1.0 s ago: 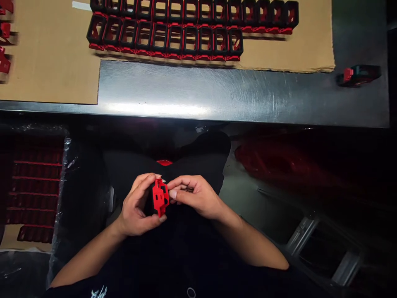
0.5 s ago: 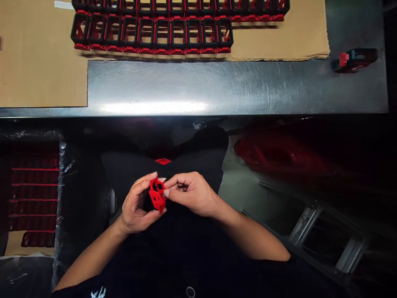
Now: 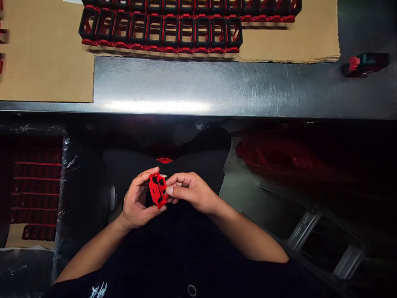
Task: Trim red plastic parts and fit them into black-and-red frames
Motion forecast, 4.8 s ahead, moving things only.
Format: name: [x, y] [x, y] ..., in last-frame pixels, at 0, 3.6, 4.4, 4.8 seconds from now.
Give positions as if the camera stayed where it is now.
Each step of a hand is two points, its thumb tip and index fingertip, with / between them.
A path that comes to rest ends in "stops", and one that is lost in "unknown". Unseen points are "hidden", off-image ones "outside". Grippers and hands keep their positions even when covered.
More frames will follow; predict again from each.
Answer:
red and black plastic frame: [233, 35] [254, 34] [160, 192] [167, 187]
red and black plastic frame: [218, 35] [237, 34] [146, 187] [147, 189]
left hand: [165, 207]/[151, 174] [80, 167]/[77, 149] [156, 180]/[166, 175] [159, 181]/[158, 190]
right hand: [164, 190]/[163, 191] [227, 65]/[228, 61] [159, 209]/[152, 168] [169, 199]/[161, 164]

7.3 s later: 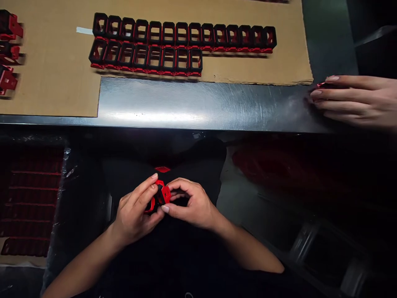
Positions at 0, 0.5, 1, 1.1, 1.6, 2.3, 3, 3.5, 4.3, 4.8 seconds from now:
red and black plastic frame: [163, 194] [163, 193] [159, 193] [155, 195] [155, 199] [161, 208] [159, 208] stops
red and black plastic frame: [151, 205] [147, 205] [146, 200] [143, 201] [144, 205] [149, 215] [147, 217] stops
left hand: [161, 202]/[156, 183] [169, 209]/[145, 183] [164, 212]/[157, 176] [160, 217]/[152, 178] [163, 213]/[148, 185] [165, 213]/[156, 199] [164, 214]/[153, 198] [162, 215]/[151, 199] [163, 218]/[149, 199] [162, 216]/[146, 198]
right hand: [163, 209]/[162, 193] [170, 202]/[166, 193] [165, 196]/[169, 191] [163, 197]/[165, 194] [163, 203]/[164, 204] [165, 203]/[163, 206] [167, 203]/[160, 208] [166, 203]/[160, 209] [167, 207]/[160, 208] [168, 204]/[160, 205]

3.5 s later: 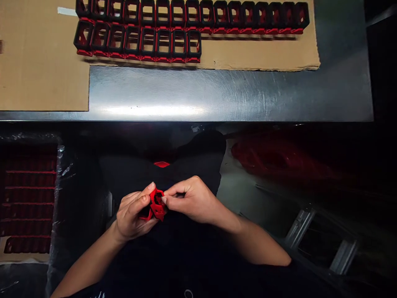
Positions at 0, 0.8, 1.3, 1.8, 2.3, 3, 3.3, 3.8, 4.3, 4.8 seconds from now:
red and black plastic frame: [158, 204] [157, 205] [156, 203] [158, 203] [156, 202] [155, 194] [156, 194] [157, 200] [157, 198] [162, 203]
red and black plastic frame: [145, 214] [145, 214] [143, 212] [148, 213] [143, 211] [142, 202] [143, 202] [145, 207] [144, 206] [150, 211]
left hand: [163, 210]/[149, 195] [163, 213]/[147, 196] [162, 211]/[144, 195] [164, 209]/[150, 196] [163, 211]/[144, 192] [164, 213]/[148, 180] [165, 212]/[150, 181] [165, 219]/[150, 184] [163, 219]/[151, 182] [166, 210]/[157, 191]
right hand: [165, 199]/[160, 205] [167, 203]/[159, 204] [168, 199]/[159, 202] [163, 198]/[161, 201] [166, 200]/[159, 205] [163, 193]/[163, 204] [164, 188]/[160, 197] [162, 204]/[157, 198] [164, 196]/[163, 193] [164, 194]/[163, 195]

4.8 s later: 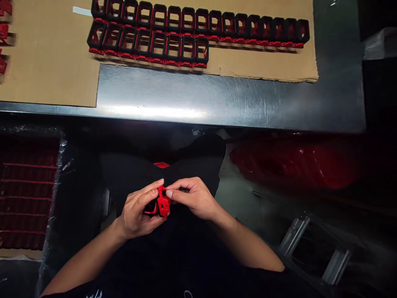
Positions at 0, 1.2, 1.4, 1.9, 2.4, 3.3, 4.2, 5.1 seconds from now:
red and black plastic frame: [163, 202] [165, 203] [165, 204] [164, 201] [169, 189] [165, 188] hidden hidden
red and black plastic frame: [151, 209] [153, 213] [153, 213] [151, 208] [154, 199] [153, 194] hidden outside
left hand: [166, 209]/[160, 189] [165, 211]/[160, 193] [165, 209]/[160, 193] [168, 211]/[160, 186] [164, 199]/[164, 176] [163, 198]/[162, 175] outside outside
right hand: [166, 192]/[164, 194] [166, 193]/[163, 196] [163, 193]/[164, 197] [170, 179]/[169, 188] [166, 203]/[166, 185] [164, 187]/[163, 181] [147, 179]/[152, 173] [140, 183]/[146, 176]

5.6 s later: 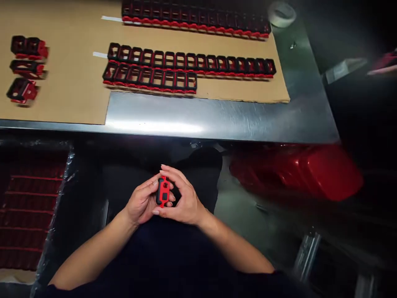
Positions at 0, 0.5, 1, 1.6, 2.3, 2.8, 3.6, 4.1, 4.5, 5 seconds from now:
red and black plastic frame: [163, 191] [164, 195] [163, 198] [159, 191] [161, 198] [163, 198] [167, 200] stops
left hand: [159, 181]/[168, 175] [165, 204]/[167, 175] [160, 212]/[161, 181] [163, 207]/[154, 175] [164, 207]/[153, 179] [164, 205]/[154, 184] [169, 208]/[147, 184] [167, 207]/[156, 186] [168, 211]/[158, 180] [168, 210]/[156, 176]
right hand: [153, 212]/[159, 172] [159, 210]/[158, 177] [175, 191]/[166, 190] [162, 208]/[161, 205] [172, 202]/[167, 193] [164, 209]/[165, 191] [171, 197]/[162, 193] [172, 195]/[163, 194] [172, 195]/[160, 198] [170, 197]/[158, 196]

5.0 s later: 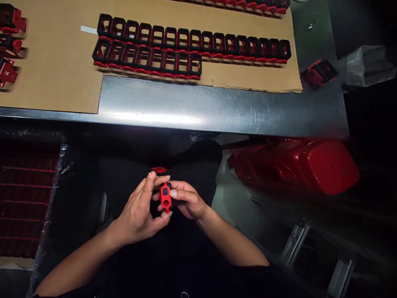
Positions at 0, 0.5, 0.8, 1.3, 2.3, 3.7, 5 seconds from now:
red and black plastic frame: [166, 197] [163, 191] [163, 192] [157, 199] [159, 202] [160, 203] [169, 178]
left hand: [166, 205]/[153, 171] [165, 202]/[149, 166] [159, 200]/[161, 171] [162, 208]/[152, 181] [163, 207]/[154, 189] [164, 209]/[156, 188] unknown
right hand: [169, 192]/[156, 190] [170, 187]/[161, 188] [166, 189]/[161, 182] [164, 196]/[158, 191] [165, 198]/[158, 196] [164, 203]/[159, 196] [170, 186]/[167, 181]

